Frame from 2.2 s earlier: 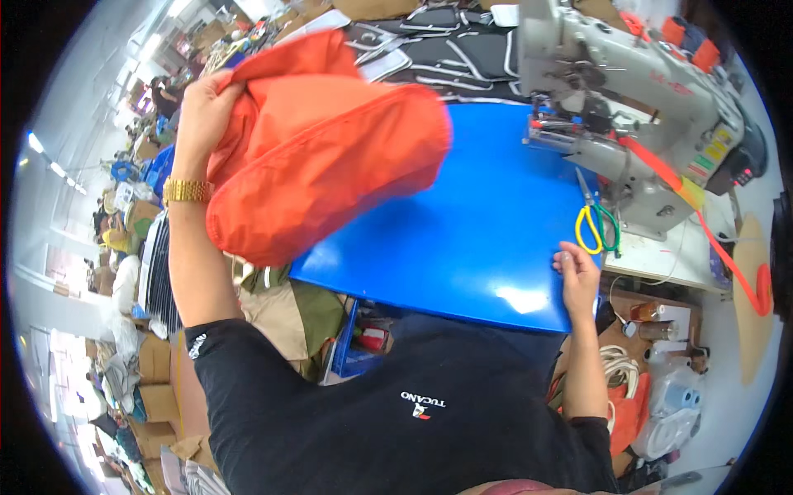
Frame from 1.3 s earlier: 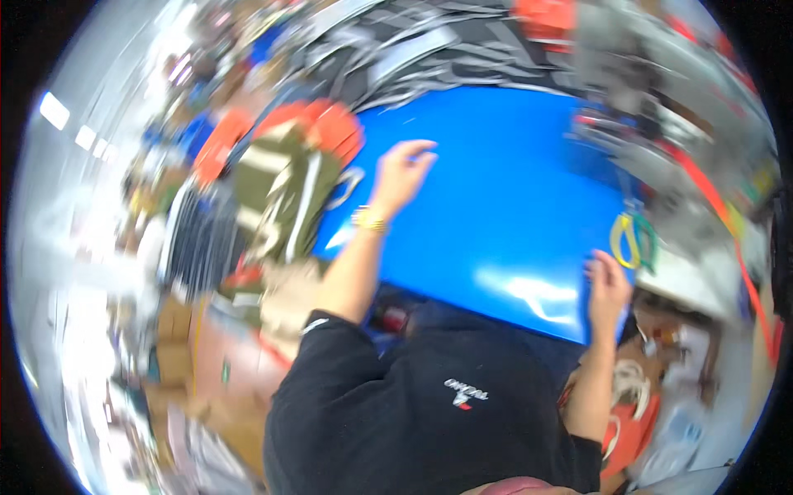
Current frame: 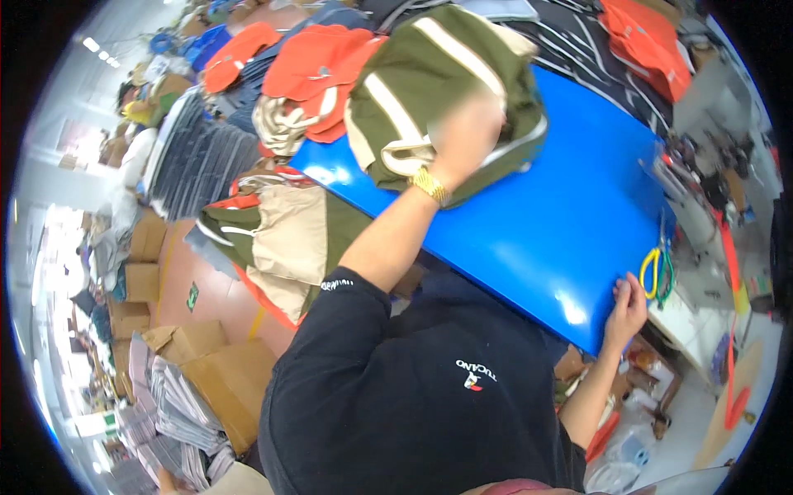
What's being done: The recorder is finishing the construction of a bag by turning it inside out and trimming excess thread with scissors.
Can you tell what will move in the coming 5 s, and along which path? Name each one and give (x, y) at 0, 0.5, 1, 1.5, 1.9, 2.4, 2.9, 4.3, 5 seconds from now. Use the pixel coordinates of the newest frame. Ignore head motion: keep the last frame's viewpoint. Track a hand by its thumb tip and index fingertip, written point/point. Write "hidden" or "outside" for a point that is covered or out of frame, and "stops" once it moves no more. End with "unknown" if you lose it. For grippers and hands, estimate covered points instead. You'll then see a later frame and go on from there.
green bag with orange lining: (444, 105) (534, 166) (488, 152) (492, 137) (521, 145) (565, 148) (586, 156) (533, 194) (551, 197)
left hand: (503, 119)/(494, 101) (471, 186)/(473, 163) (546, 133)/(540, 142) (520, 151)/(527, 135) (504, 234)/(515, 215) (465, 243)/(459, 220) (528, 230)/(531, 222) (487, 85)/(471, 92) (460, 171)/(468, 171)
right hand: (626, 284)/(627, 275) (595, 272)/(602, 262) (601, 175)/(621, 154) (509, 210)/(513, 218) (521, 250)/(520, 272) (601, 199)/(588, 218) (608, 186)/(595, 206) (565, 228)/(523, 220) (640, 180)/(618, 152)

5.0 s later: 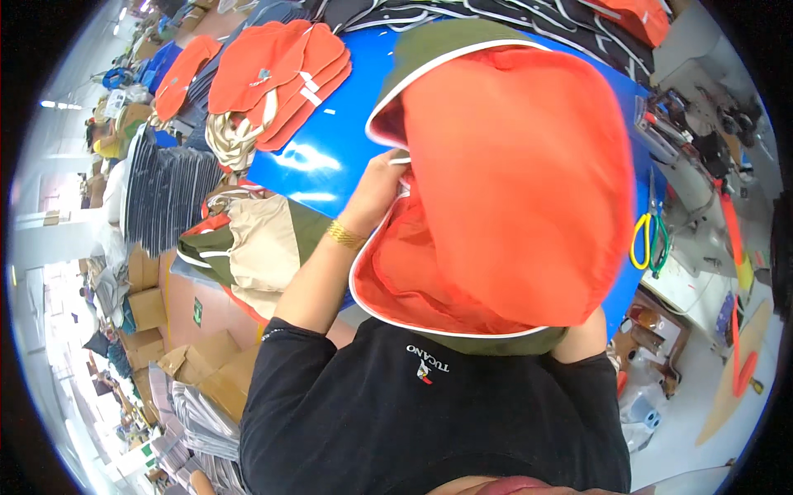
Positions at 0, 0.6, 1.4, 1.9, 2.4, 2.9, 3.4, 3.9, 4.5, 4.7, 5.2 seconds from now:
green bag with orange lining: (496, 192) (459, 167) (454, 119) (457, 171) (411, 168) (377, 124) (410, 159) (399, 157) (454, 112) (456, 145) (396, 158)
left hand: (409, 159)/(421, 156) (389, 72)/(423, 63) (267, 58)/(263, 37) (301, 71)/(353, 61) (370, 213)/(319, 177) (276, 163)/(276, 141) (333, 176)/(354, 163) (353, 171)/(372, 157) (326, 110)/(350, 100) (342, 182)/(362, 172) (281, 148)/(278, 139)
right hand: (618, 143)/(587, 113) (462, 172)/(477, 58) (574, 55)/(548, 48) (588, 118)/(564, 110) (426, 181)/(416, 142) (467, 117)/(474, 96) (487, 262)/(491, 243) (432, 177)/(435, 166) (557, 214)/(573, 183) (537, 246)/(546, 223) (503, 190)/(499, 182)

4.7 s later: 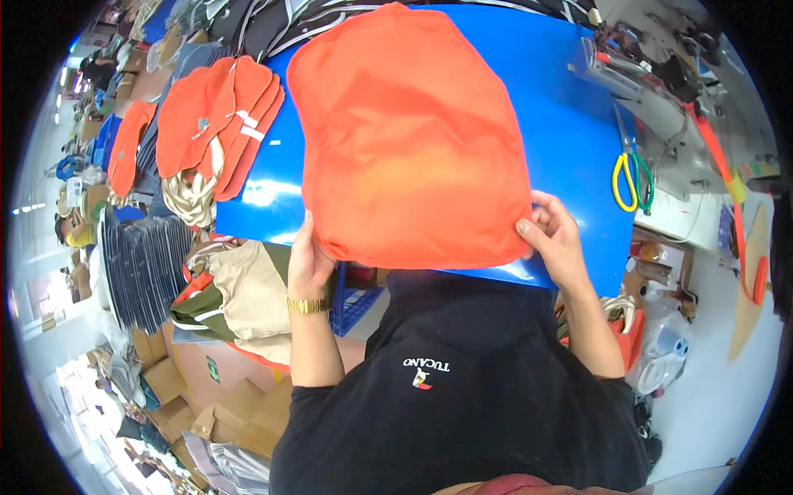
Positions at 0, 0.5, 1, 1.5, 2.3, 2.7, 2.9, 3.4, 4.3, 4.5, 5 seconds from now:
green bag with orange lining: (411, 142) (356, 171) (373, 192) (273, 171) (335, 136) (380, 146) (357, 133) (343, 119) (457, 150) (457, 150) (463, 111)
left hand: (308, 212)/(326, 196) (239, 196)/(234, 187) (373, 142)/(327, 101) (112, 124)/(137, 104) (171, 91)/(176, 81) (361, 291)/(329, 241) (289, 215)/(287, 211) (216, 79)/(240, 69) (313, 158)/(323, 151) (352, 236)/(369, 252) (396, 173)/(390, 148)
right hand: (520, 223)/(524, 196) (470, 177)/(465, 170) (315, 64)/(328, 53) (394, 108)/(411, 79) (472, 89)/(460, 84) (426, 166)/(416, 158) (401, 115)/(391, 105) (386, 139)/(392, 143) (595, 195)/(604, 176) (588, 204)/(608, 173) (476, 46)/(478, 34)

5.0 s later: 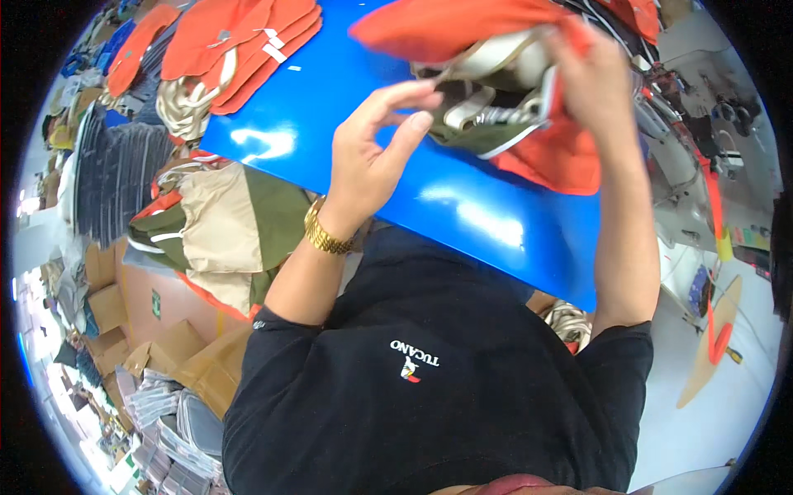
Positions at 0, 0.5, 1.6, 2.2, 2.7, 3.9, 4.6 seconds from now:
green bag with orange lining: (502, 87) (553, 84) (521, 115) (517, 118) (516, 149) (508, 152) (490, 151)
left hand: (428, 116)/(430, 90) (465, 121)/(483, 109) (508, 57)/(526, 13) (450, 127)/(454, 115) (468, 191)/(478, 177) (412, 82)/(445, 95) (390, 90)/(387, 90)
right hand: (541, 32)/(543, 25) (658, 71)/(642, 57) (590, 140)/(646, 90) (601, 86)/(588, 80) (624, 142)/(614, 129) (603, 198)/(598, 182) (595, 193)/(589, 176)

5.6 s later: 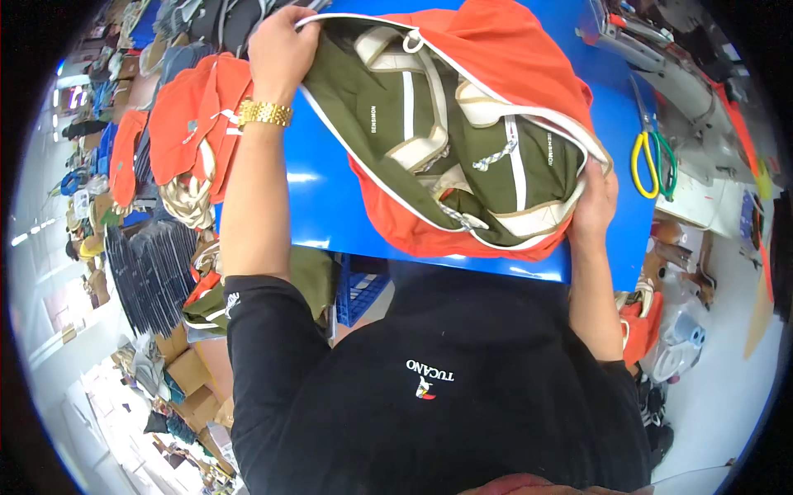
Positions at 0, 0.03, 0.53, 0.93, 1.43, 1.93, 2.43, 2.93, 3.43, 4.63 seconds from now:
green bag with orange lining: (456, 130) (454, 127) (312, 66) (300, 70) (353, 120) (357, 114) (430, 121) (452, 132) (463, 133) (473, 137)
right hand: (593, 155)/(581, 139) (592, 154)/(580, 138) (443, 177)/(442, 155) (434, 281)/(417, 254) (517, 76)/(511, 59) (464, 22)/(471, 19) (515, 257)/(527, 249) (526, 257)/(542, 259) (560, 242)/(571, 248) (668, 176)/(672, 164)

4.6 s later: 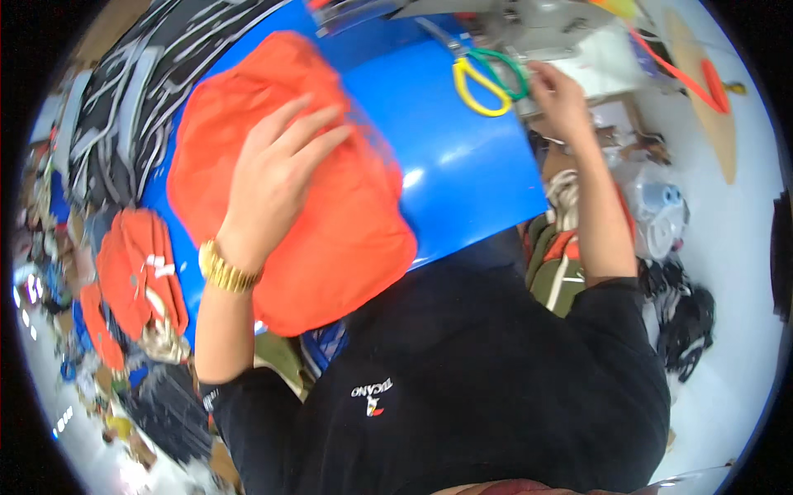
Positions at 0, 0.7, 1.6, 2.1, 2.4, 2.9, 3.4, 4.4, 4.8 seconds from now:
green bag with orange lining: (291, 186) (287, 211) (325, 213) stops
small thread snips: hidden (558, 85) (390, 121) (338, 125) (336, 132) stops
left hand: (312, 154)/(336, 131) (319, 130)/(305, 125) (301, 114)/(300, 109) (298, 131)/(305, 127) (297, 134)/(307, 126) stops
right hand: (534, 78)/(533, 64) (563, 101)/(558, 90) (389, 115)/(377, 108) (328, 142)/(332, 124) (329, 143)/(333, 130) stops

